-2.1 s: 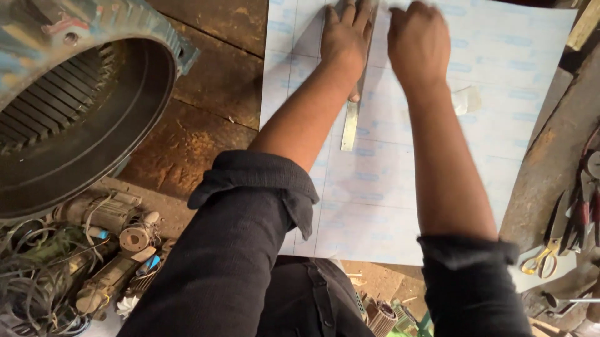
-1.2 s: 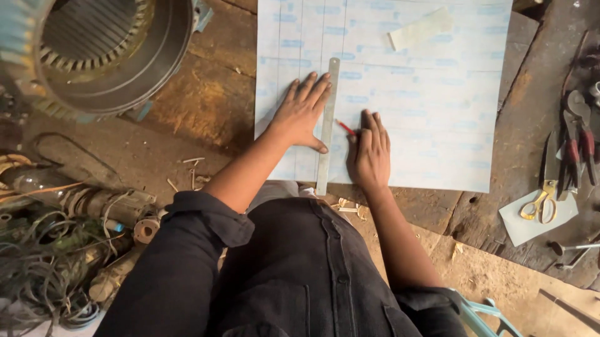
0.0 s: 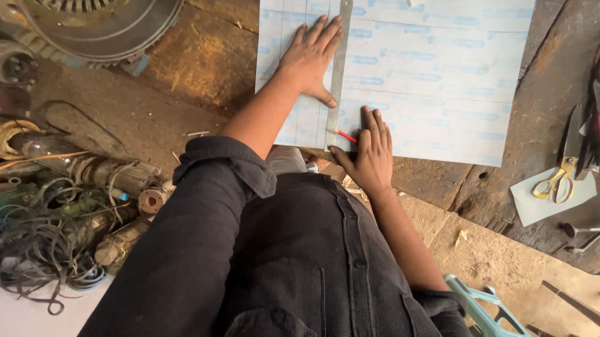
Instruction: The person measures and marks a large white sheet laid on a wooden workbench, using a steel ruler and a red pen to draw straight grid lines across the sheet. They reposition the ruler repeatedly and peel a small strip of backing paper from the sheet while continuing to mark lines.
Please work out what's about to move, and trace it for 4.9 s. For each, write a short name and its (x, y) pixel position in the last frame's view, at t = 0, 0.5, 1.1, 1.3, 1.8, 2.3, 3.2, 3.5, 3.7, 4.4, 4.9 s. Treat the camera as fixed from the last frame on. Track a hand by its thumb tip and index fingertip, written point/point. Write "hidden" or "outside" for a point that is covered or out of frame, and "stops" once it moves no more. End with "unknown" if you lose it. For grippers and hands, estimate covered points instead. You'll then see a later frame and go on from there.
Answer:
steel ruler: (337, 75) (338, 76) (335, 76) (335, 80) (338, 85) (342, 84) (294, 70) stops
red pen: (350, 138) (350, 136) (354, 98) (347, 102) (347, 128) (353, 46) (393, 28) (338, 177) (335, 182) (369, 154) (361, 146)
small translucent paper strip: (415, 2) hidden hidden hidden hidden hidden outside (342, 148) (342, 155) (345, 163) (345, 163)
left hand: (332, 110)/(340, 25) (332, 110)/(342, 22) (330, 109)/(341, 22) (332, 112)/(341, 26) (333, 116)/(342, 33) (331, 122)/(345, 43) (303, 113)/(308, 92) (334, 137)/(344, 124) (342, 153)/(350, 133) (344, 161)/(347, 139) (345, 161)/(347, 138)
right hand: (332, 147)/(358, 138) (333, 145)/(359, 135) (358, 101)/(363, 101) (350, 110)/(354, 103) (353, 135)/(352, 124) (349, 43)/(351, 36) (397, 12)/outside (344, 172)/(352, 164) (343, 182)/(350, 175) (375, 164)/(375, 155) (363, 155)/(365, 144)

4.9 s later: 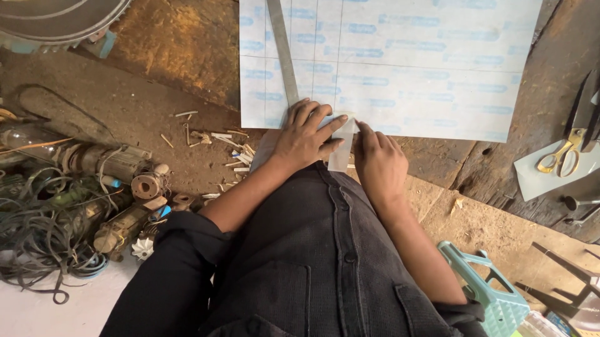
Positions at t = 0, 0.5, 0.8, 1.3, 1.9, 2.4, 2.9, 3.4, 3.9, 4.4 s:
red pen: (359, 125) (358, 133) (359, 126) (383, 107) (404, 104) (391, 15) (382, 9) outside outside (390, 4)
small translucent paper strip: (342, 145) (343, 145) (343, 147) (349, 97) (358, 4) (355, 16) (354, 21) (355, 19) (356, 19) (355, 13)
left hand: (341, 142)/(344, 117) (344, 145)/(345, 119) (342, 145)/(345, 119) (349, 90)/(353, 61) (356, 1)/outside (353, 15)/outside (353, 22)/outside (353, 20)/outside stops
right hand: (361, 136)/(363, 123) (357, 141)/(363, 130) (359, 140)/(363, 125) (384, 111)/(388, 109) (397, 96)/(387, 91) (385, 14)/(384, 6) (375, 3)/outside outside outside outside

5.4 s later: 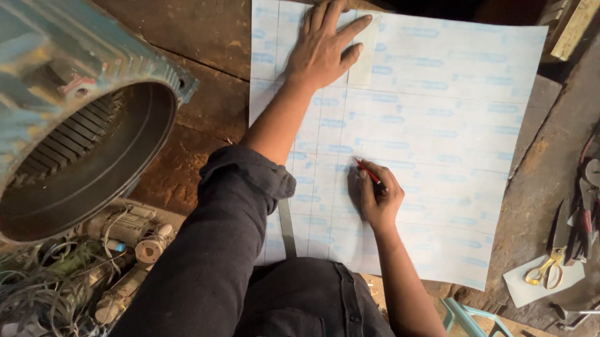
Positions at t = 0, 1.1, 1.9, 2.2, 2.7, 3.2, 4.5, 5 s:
steel ruler: (284, 204) (284, 204) (302, 199) (356, 134) (376, 99) (374, 103) (367, 98) (363, 97)
red pen: (372, 176) (395, 33) (373, 168) (359, 172) (357, 170) (358, 172) (378, 143) (374, 162)
small translucent paper strip: (364, 51) (367, 48) (440, 145) stops
left hand: (363, 44)/(370, 14) (366, 49)/(373, 14) (301, 193)/(297, 138) (352, 123)/(354, 53) (350, 105)/(366, 20) (350, 106)/(361, 20) (348, 114)/(360, 26) (350, 118)/(363, 30)
right hand: (365, 170)/(365, 161) (390, 22)/(387, 13) (362, 177)/(361, 164) (352, 187)/(347, 169) (351, 185)/(347, 168) (352, 186)/(347, 169) (375, 143)/(372, 130) (368, 146)/(367, 135)

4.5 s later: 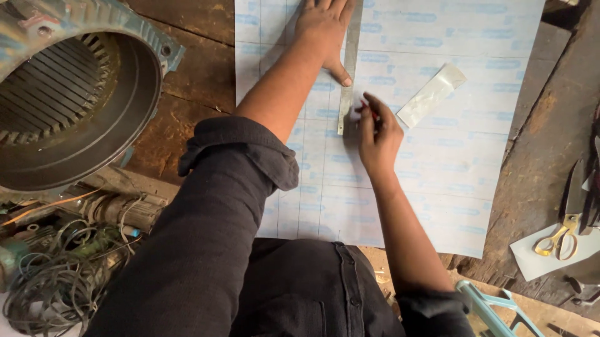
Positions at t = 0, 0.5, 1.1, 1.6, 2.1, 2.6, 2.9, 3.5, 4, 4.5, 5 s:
steel ruler: (351, 58) (352, 63) (356, 58) (340, 96) (332, 139) (332, 132) stops
red pen: (371, 112) (367, 131) (378, 22) (370, 164) (363, 117) (362, 175) (363, 173) (362, 172) (369, 176) stops
left hand: (342, 86)/outside (345, 91)/outside (346, 93)/outside (331, 128)/(340, 42) (326, 165)/(329, 87) (327, 157)/(329, 75) (327, 159)/(329, 75) (326, 157)/(328, 74) (326, 156)/(329, 74) stops
right hand: (368, 112)/(365, 100) (359, 115)/(359, 104) (366, 5)/(366, 3) (362, 182)/(362, 159) (353, 136)/(355, 115) (332, 201)/(358, 173) (332, 201)/(359, 172) (332, 200)/(358, 172) (333, 201)/(365, 174) stops

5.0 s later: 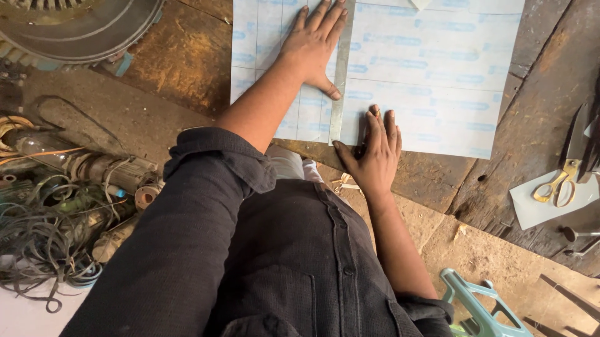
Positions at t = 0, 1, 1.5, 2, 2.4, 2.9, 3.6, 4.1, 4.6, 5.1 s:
steel ruler: (341, 67) (337, 73) (339, 69) (339, 68) (342, 65) (292, 54) (294, 62) stops
red pen: (376, 113) (351, 148) (359, 109) (371, 26) (368, 177) (436, 22) (347, 155) (379, 168) (375, 156) (376, 147)
small translucent paper strip: (421, 4) (421, 4) (421, 4) (421, 4) (421, 4) outside (344, 150) (347, 158) stops
left hand: (333, 102)/(343, 9) (332, 101)/(343, 12) (334, 105)/(345, 14) (335, 109)/(347, 18) (337, 104)/(348, 13) (289, 107)/(287, 66) (340, 143)/(350, 124) (342, 150)/(349, 131) stops
right hand: (336, 141)/(371, 113) (343, 146)/(343, 138) (349, 97)/(349, 85) (352, 23)/(354, 14) (357, 159)/(356, 147) outside (344, 171)/(341, 151) (372, 161)/(372, 148) (368, 152)/(371, 144) (369, 143)/(371, 136)

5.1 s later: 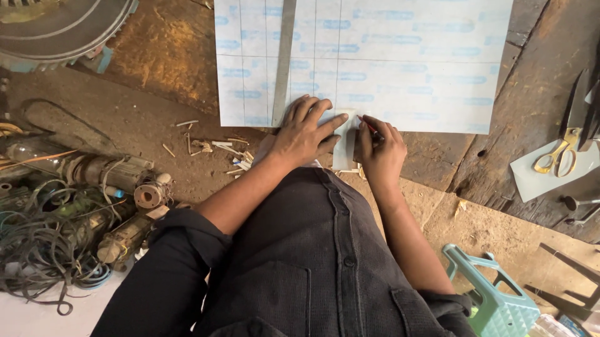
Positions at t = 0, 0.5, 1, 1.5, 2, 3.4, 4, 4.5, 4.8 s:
red pen: (372, 129) (370, 135) (396, 111) (388, 109) (392, 82) outside (366, 57) (366, 56) (386, 11)
small translucent paper strip: (344, 142) (344, 142) (346, 121) (353, 2) (351, 4) (352, 1) outside outside outside
left hand: (337, 139)/(345, 118) (337, 140)/(344, 119) (342, 118)/(346, 93) outside (345, 5)/outside (343, 6)/outside outside outside outside
right hand: (365, 125)/(366, 118) (363, 128)/(364, 122) (387, 106)/(384, 100) (378, 99)/(376, 94) (382, 71)/(382, 69) outside (354, 44)/(355, 36) (356, 46)/(356, 38) outside

